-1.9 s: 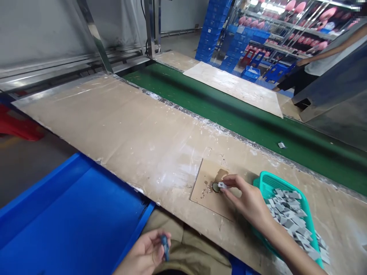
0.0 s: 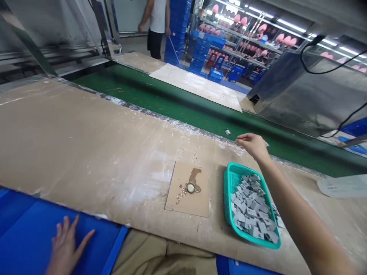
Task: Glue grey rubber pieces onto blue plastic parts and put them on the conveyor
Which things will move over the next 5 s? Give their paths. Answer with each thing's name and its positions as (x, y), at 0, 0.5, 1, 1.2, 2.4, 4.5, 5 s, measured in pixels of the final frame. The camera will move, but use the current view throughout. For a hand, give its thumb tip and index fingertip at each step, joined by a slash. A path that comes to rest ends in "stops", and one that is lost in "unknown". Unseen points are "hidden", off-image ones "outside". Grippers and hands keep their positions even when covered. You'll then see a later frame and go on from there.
grey rubber piece: hidden (241, 178) (234, 176) (203, 182) (192, 187) (248, 138) (248, 138)
blue plastic part: hidden hidden (97, 236) (95, 237) (94, 252) hidden hidden
left hand: (89, 228)/(79, 218) (110, 222)/(113, 224) (97, 241)/(96, 235) (96, 243)/(94, 237) (95, 253)/(94, 243) unknown
right hand: (239, 147)/(238, 146) (243, 179)/(241, 179) (232, 180)/(231, 175) (206, 185)/(201, 182) (197, 190)/(195, 185) (251, 178)/(252, 181) (241, 174)/(245, 178)

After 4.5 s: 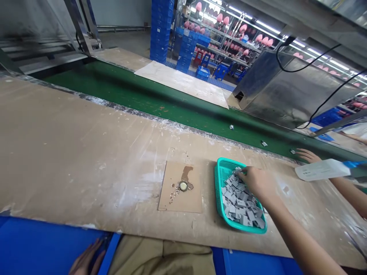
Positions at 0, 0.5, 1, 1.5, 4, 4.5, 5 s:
grey rubber piece: hidden (231, 168) (225, 175) (200, 180) (247, 137) stops
blue plastic part: hidden hidden (73, 255) (92, 259) (244, 135) stops
right hand: (239, 171)/(240, 174) (230, 168)/(233, 171) (226, 175)/(227, 172) (208, 182)/(205, 175) (229, 182)/(229, 185) (229, 179)/(224, 187) (240, 183)/(233, 185)

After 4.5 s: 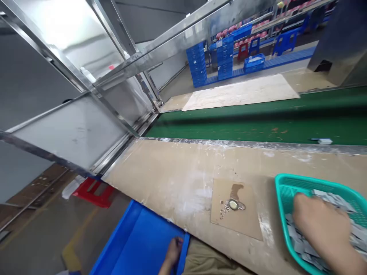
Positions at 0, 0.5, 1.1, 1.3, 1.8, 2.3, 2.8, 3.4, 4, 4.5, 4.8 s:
grey rubber piece: hidden (273, 198) (201, 178) (200, 179) (203, 180) (199, 178) (189, 178) (189, 178) (264, 141) stops
blue plastic part: hidden hidden hidden (170, 224) (177, 212) (190, 196) (190, 181) (189, 179) (266, 140) (268, 138) (268, 138)
grey rubber piece: hidden hidden hidden hidden hidden hidden hidden hidden hidden (302, 197) (271, 200)
right hand: (303, 202)/(296, 213) (310, 208)/(297, 209) (236, 198)/(237, 191) (236, 201)/(231, 196) (237, 204)/(231, 199) (237, 202)/(235, 197) (234, 211)/(232, 201) (230, 209)/(230, 203) (288, 139)/(294, 141) (299, 198)/(295, 194) (267, 198)/(267, 193)

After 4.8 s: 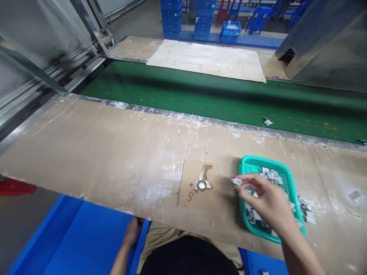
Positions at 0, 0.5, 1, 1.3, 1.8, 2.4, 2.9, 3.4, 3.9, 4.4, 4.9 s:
grey rubber piece: (237, 182) (200, 186) (199, 188) (198, 203) (186, 204) (278, 136) stops
blue plastic part: hidden (131, 231) (128, 224) (171, 202) (181, 202) (275, 137) stops
grey rubber piece: hidden hidden hidden hidden hidden hidden hidden (254, 185) (193, 188) (187, 193) (169, 224)
blue plastic part: hidden hidden hidden hidden hidden hidden hidden hidden (130, 230) (145, 222) (156, 224)
left hand: (148, 217)/(145, 220) (147, 228)/(144, 226) (152, 230)/(151, 219) (191, 205)/(182, 199) (198, 208)/(193, 201) (112, 222)/(105, 217) (146, 220)/(146, 217) (142, 218)/(141, 216) (133, 234)/(130, 225) (156, 217)/(159, 214) (191, 208)/(197, 203)
right hand: (238, 184)/(237, 178) (207, 189)/(201, 185) (208, 192)/(206, 186) (205, 206)/(206, 200) (196, 208)/(197, 202) (266, 142)/(267, 140) (259, 187)/(253, 186) (256, 181)/(246, 178) (210, 187)/(205, 181) (208, 191)/(205, 185) (208, 215)/(204, 207)

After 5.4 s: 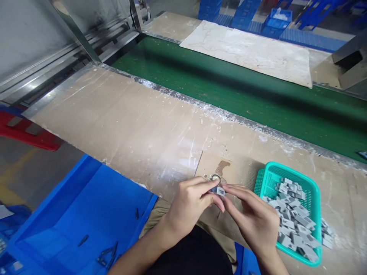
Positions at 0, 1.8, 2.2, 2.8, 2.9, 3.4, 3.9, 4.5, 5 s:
grey rubber piece: (221, 191) (344, 141) stops
blue plastic part: (214, 190) (337, 138) stops
grey rubber piece: hidden hidden (305, 182) (307, 182) (318, 181) (239, 181) (214, 188) (234, 197) (331, 134)
blue plastic part: hidden hidden hidden hidden hidden (138, 201) (176, 200) (228, 195) (326, 130)
right hand: (225, 199)/(224, 191) (290, 185)/(282, 179) (282, 185)/(278, 182) (280, 185)/(275, 180) (285, 187)/(281, 182) (227, 182)/(221, 175) (223, 193)/(220, 186) (219, 208)/(216, 201) (311, 138)/(309, 135)

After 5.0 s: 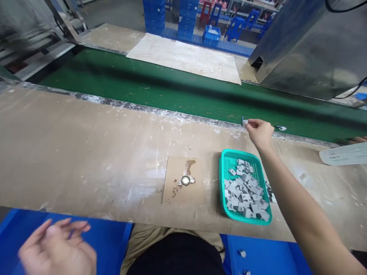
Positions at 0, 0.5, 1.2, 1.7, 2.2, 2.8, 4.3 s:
grey rubber piece: (245, 123) (256, 125) stops
blue plastic part: (243, 121) (253, 122) stops
grey rubber piece: hidden (232, 170) (204, 183) (191, 182) (193, 198) (190, 199) (254, 119)
blue plastic part: hidden hidden hidden (109, 226) (159, 206) (183, 197) (250, 119)
right hand: (245, 125)/(245, 123) (233, 172)/(232, 171) (205, 183)/(196, 180) (187, 186)/(182, 183) (185, 207)/(186, 199) (185, 208)/(185, 201) (237, 175)/(242, 173)

